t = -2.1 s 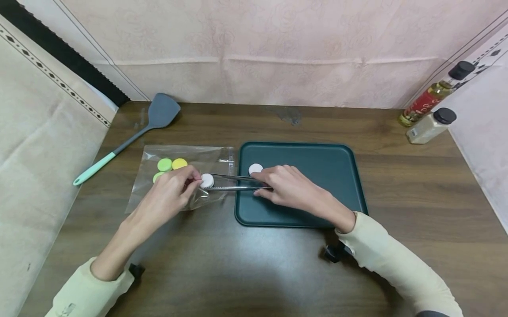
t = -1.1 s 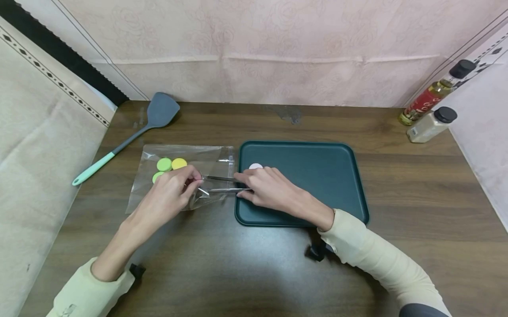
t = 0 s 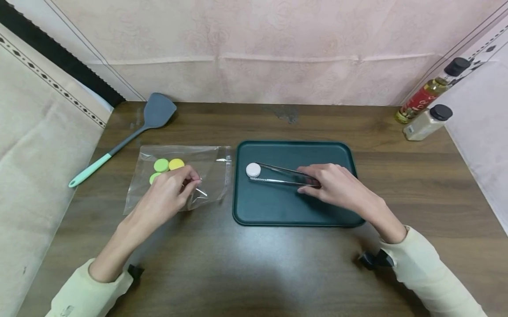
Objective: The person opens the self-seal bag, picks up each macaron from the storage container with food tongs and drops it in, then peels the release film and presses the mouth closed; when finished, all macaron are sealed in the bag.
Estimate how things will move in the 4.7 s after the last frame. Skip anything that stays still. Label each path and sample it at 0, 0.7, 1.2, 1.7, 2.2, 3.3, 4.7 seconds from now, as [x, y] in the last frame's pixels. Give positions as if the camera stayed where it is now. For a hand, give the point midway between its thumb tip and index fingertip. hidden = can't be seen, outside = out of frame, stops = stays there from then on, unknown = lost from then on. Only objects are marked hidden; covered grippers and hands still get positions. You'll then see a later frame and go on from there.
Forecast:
metal food tongs: [289, 176] [287, 176] [264, 175] [236, 172] [224, 167] [292, 166] [388, 195]
white macaron: [253, 169] [251, 168] [228, 170] [202, 168] [189, 164] stops
right hand: [296, 181] [293, 179] [271, 178] [240, 173] [225, 169] [300, 173] [387, 196]

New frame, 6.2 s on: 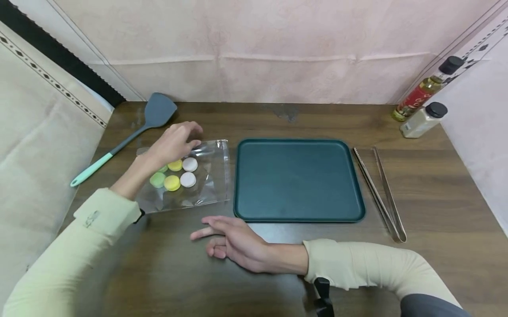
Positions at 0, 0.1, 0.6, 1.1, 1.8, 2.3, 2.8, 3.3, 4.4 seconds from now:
clear self-seal bag with macarons: [184, 176] [184, 176] [186, 176] [184, 183] [211, 204] [241, 230] [281, 244] [284, 224] [281, 228]
white macaron: [188, 180] [188, 180] [188, 180] [195, 187] [235, 224] [274, 241] [310, 255] [308, 234] hidden
white macaron: [190, 165] [190, 165] [190, 165] [187, 172] [217, 217] [254, 240] [287, 254] [288, 240] [287, 233]
left hand: [201, 138] [206, 138] [211, 145] [188, 144] [168, 179] [185, 217] [233, 227] [245, 196] [254, 183]
right hand: [202, 221] [201, 215] [199, 199] [203, 209] [251, 224] [295, 240] [332, 231] [327, 198] [253, 181]

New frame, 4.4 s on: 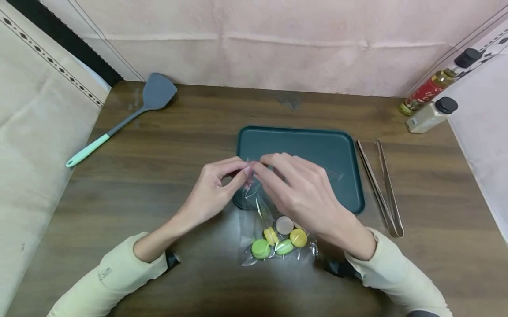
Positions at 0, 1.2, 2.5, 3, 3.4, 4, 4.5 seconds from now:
left hand: [253, 174] [251, 182] [250, 187] [253, 186] stops
right hand: [253, 173] [253, 175] [252, 179] [258, 173] [255, 174] [255, 172] [279, 151]

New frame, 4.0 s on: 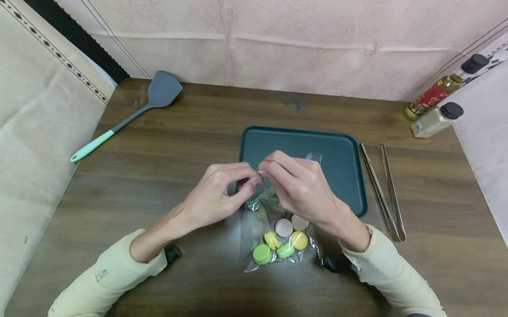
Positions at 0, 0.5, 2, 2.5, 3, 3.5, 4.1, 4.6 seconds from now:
thin clear release film strip: hidden [282, 162] [366, 150] [378, 145] [396, 162] [374, 182] [374, 181] [376, 190]
left hand: [256, 186] [255, 182] [248, 176] stops
right hand: [259, 171] [284, 151] [412, 123] [431, 117] [413, 127] [370, 153] [368, 150] [368, 145]

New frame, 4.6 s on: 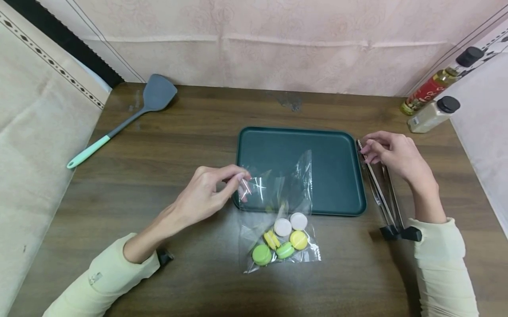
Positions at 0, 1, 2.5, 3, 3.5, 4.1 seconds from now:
left hand: [245, 179] [244, 178] [241, 191] [239, 193] [245, 191] [246, 182]
right hand: [365, 142] [307, 175] [322, 186] [324, 189] [330, 189] [288, 181]

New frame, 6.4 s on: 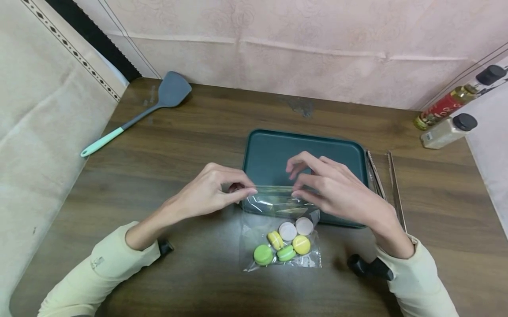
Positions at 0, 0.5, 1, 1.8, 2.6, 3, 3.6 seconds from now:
clear self-seal bag with macarons: [283, 225] [283, 224] [283, 225] [285, 227] [216, 224] [185, 197] [193, 167]
white macaron: [305, 226] [304, 226] [304, 226] [306, 229] [245, 229] [212, 204] [215, 175]
white macaron: [287, 231] [287, 231] [287, 231] [288, 232] [226, 231] [195, 208] [199, 179]
left hand: [252, 194] [251, 192] [251, 193] [247, 200] [168, 207] [140, 168] [167, 134]
right hand: [294, 195] [321, 196] [331, 200] [337, 210] [271, 208] [231, 168] [235, 135]

